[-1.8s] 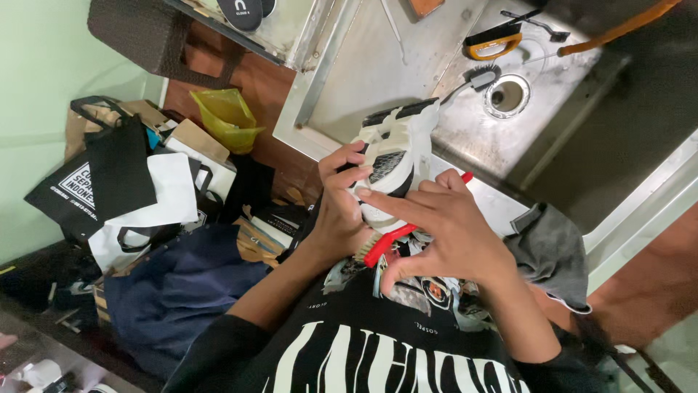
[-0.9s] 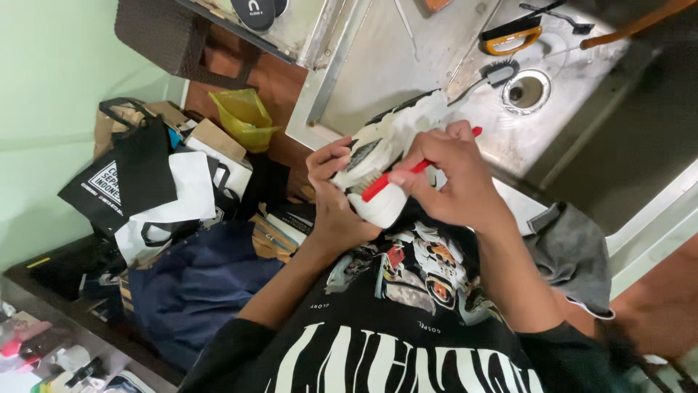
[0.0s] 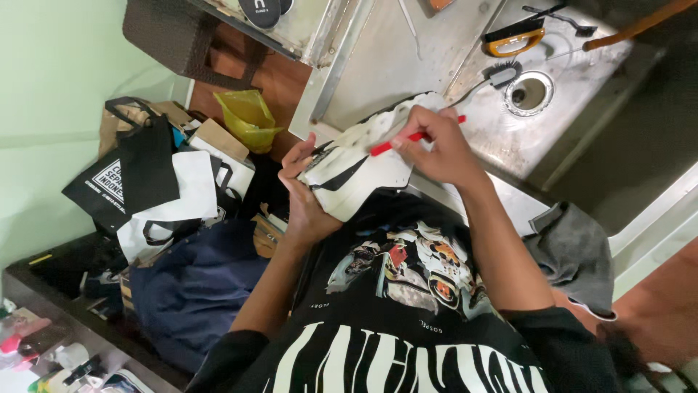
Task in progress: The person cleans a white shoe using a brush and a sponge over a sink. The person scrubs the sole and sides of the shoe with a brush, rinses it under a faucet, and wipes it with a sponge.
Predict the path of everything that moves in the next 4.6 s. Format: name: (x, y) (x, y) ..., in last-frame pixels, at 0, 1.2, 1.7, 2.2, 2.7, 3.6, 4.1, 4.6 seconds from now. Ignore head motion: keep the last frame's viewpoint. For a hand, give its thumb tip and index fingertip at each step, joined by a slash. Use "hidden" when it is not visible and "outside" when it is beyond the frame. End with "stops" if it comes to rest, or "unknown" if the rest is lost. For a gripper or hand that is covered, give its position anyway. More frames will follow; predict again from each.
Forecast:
white running shoe: (365, 158) (365, 161) (365, 163) (362, 157) (364, 155) (367, 145) (362, 143) (368, 131)
red-handled brush: (412, 138) (402, 135) (403, 145) (388, 135) (390, 136) (396, 147) (389, 154) (398, 144)
left hand: (360, 195)/(307, 167) (355, 194)/(308, 167) (361, 196)/(314, 173) (358, 194)/(307, 169) (359, 191)/(307, 162) (365, 197)/(320, 161) (368, 186)/(319, 157) (369, 170)/(325, 140)
right hand: (389, 145)/(402, 139) (381, 133)/(395, 136) (381, 142)/(391, 146) (376, 131)/(388, 138) (369, 134)/(386, 140) (360, 148)/(378, 149) (350, 156)/(368, 157) (349, 146)/(371, 148)

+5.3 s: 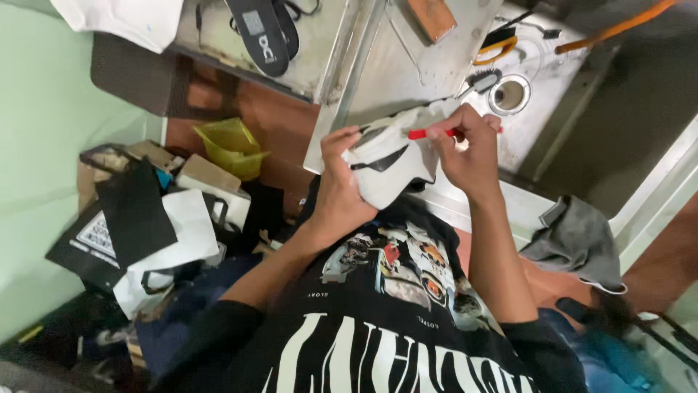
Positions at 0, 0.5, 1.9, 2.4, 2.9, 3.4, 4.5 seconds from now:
white running shoe: (395, 151) (393, 131) (509, 112) (500, 110) (464, 115) (299, 93) (266, 19)
red-handled brush: (447, 132) (518, 120) (597, 104) (583, 99) (544, 115) (498, 80) outside
left hand: (380, 180)/(354, 136) (375, 169)/(324, 125) (425, 172)/(418, 163) (416, 202)/(410, 120) (422, 127)/(402, 64) (241, 80)/(277, 44) (223, 89)/(215, 26)
right hand: (427, 130)/(437, 131) (525, 107)/(509, 123) (481, 164)/(516, 129) (473, 153)/(509, 131) (483, 142)/(514, 139) (478, 121)/(509, 83) outside

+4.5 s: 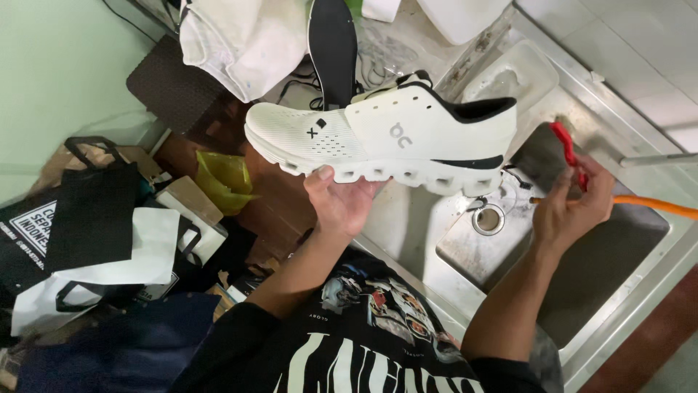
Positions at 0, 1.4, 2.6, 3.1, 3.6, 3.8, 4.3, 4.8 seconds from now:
white running shoe: (382, 136) (436, 171) (448, 169) (441, 205) (443, 203) (440, 197) (434, 181) (456, 175)
red-handled brush: (574, 159) (556, 245) (508, 244) (583, 283) (533, 270) (519, 265) (489, 256) (473, 242)
left hand: (331, 170)/(337, 124) (395, 221)/(391, 163) (411, 229)/(408, 187) (411, 258)/(408, 198) (415, 259)/(415, 199) (424, 250)/(416, 191) (418, 242)/(409, 185) (446, 225)/(421, 162)
right hand: (577, 162)/(577, 157) (551, 236)/(547, 248) (547, 237)/(525, 259) (579, 279)/(574, 282) (520, 256)/(525, 276) (503, 251)/(513, 264) (481, 246)/(491, 256) (483, 243)/(481, 249)

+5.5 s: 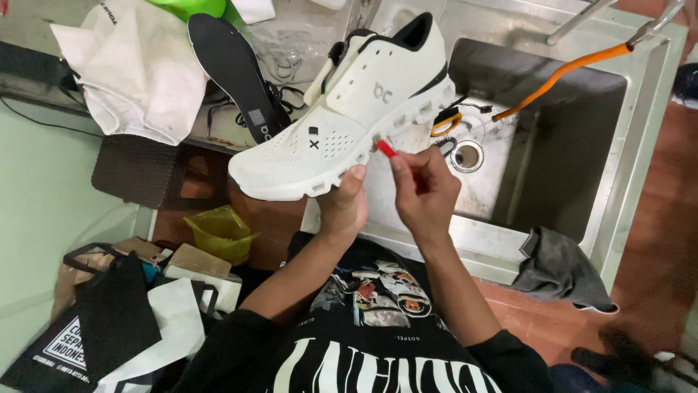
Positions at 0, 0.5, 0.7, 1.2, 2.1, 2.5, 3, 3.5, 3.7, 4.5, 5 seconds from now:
white running shoe: (351, 111) (344, 116) (342, 116) (342, 126) (391, 101) (484, 166) (456, 224) (449, 234) (452, 229) (458, 223) (456, 222)
red-handled brush: (393, 156) (408, 133) (422, 121) (432, 127) (483, 193) (557, 210) (468, 260) (484, 258) (481, 255) (476, 255) (486, 253)
left hand: (370, 160)/(322, 120) (374, 158)/(318, 121) (367, 157)/(313, 123) (369, 168)/(317, 130) (387, 110)/(360, 84) (471, 162)/(456, 112) (445, 223)/(447, 197) (430, 227)/(424, 192) (440, 225)/(434, 188) (445, 207)/(441, 195) (444, 208)/(437, 245)
right hand: (394, 157)/(400, 165) (411, 136)/(416, 142) (427, 125)/(429, 133) (434, 131)/(436, 137) (468, 186)/(475, 180) (530, 216)/(519, 210) (430, 292)/(460, 287) (441, 279)/(457, 293) (447, 293)/(468, 289) (431, 288)/(457, 287) (440, 283)/(456, 287)

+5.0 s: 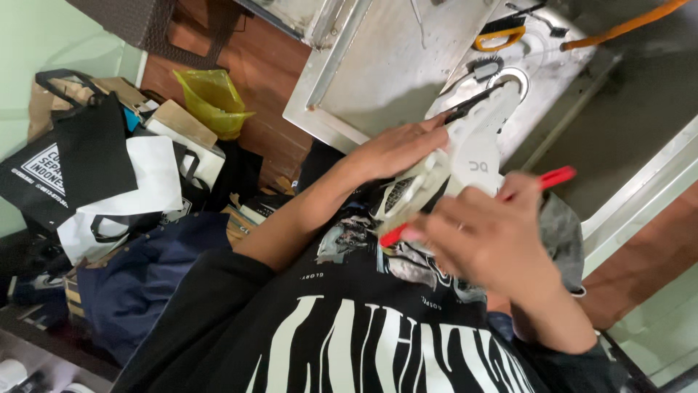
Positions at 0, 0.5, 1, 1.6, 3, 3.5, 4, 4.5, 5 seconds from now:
white running shoe: (458, 158) (469, 153) (505, 171) (517, 163) (516, 159) (524, 160) (524, 164) (512, 169) (512, 167)
red-handled brush: (478, 205) (462, 210) (530, 190) (587, 161) (628, 118) outside (642, 122) (672, 108) (646, 119)
left hand: (451, 135)/(426, 178) (448, 141)/(466, 105) (431, 243)/(475, 128) (426, 245)/(481, 135) (424, 236)/(480, 124) (432, 240)/(481, 122) (427, 238)/(482, 132) (425, 241)/(475, 140) (430, 244)/(477, 133)
right hand: (407, 223)/(424, 233) (408, 238)/(437, 233) (469, 201)/(492, 204) (516, 149)/(535, 162) (528, 119)/(538, 137) (609, 107)/(633, 131) (541, 124)/(561, 129) (562, 109)/(602, 129) (541, 116)/(569, 131)

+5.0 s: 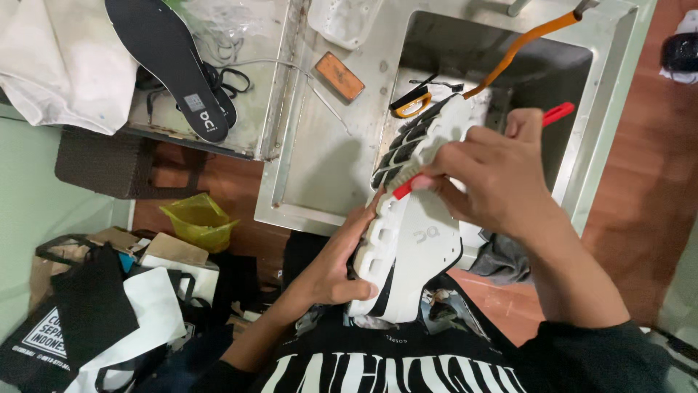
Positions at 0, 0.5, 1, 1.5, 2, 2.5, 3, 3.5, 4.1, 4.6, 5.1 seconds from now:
white running shoe: (414, 210) (409, 213) (407, 207) (392, 176) (361, 94) (368, 131) (292, 94) (170, 68) (205, 4) (344, 40) (412, 65)
red-handled brush: (482, 151) (466, 166) (473, 149) (551, 80) (449, 179) (447, 163) (416, 155) (367, 5) (379, 38) (367, 158) (450, 158)
left hand: (376, 289)/(383, 193) (373, 291)/(385, 196) (370, 285)/(376, 188) (370, 260)/(338, 160) (411, 185)/(297, 110) (229, 144)/(272, 107) (194, 166)/(206, 124) (68, 150)/(71, 94) (116, 94)/(115, 54) (287, 145)/(265, 87) (341, 174)/(308, 106)
right hand: (419, 168)/(440, 173) (408, 176)/(427, 188) (418, 156)/(419, 168) (561, 63)/(548, 107) (439, 196)/(426, 182) (459, 163)/(455, 110) (405, 122)/(422, 113) (375, 16)/(370, 4) (385, 47)/(385, 40) (356, 127)/(373, 178) (453, 126)/(456, 174)

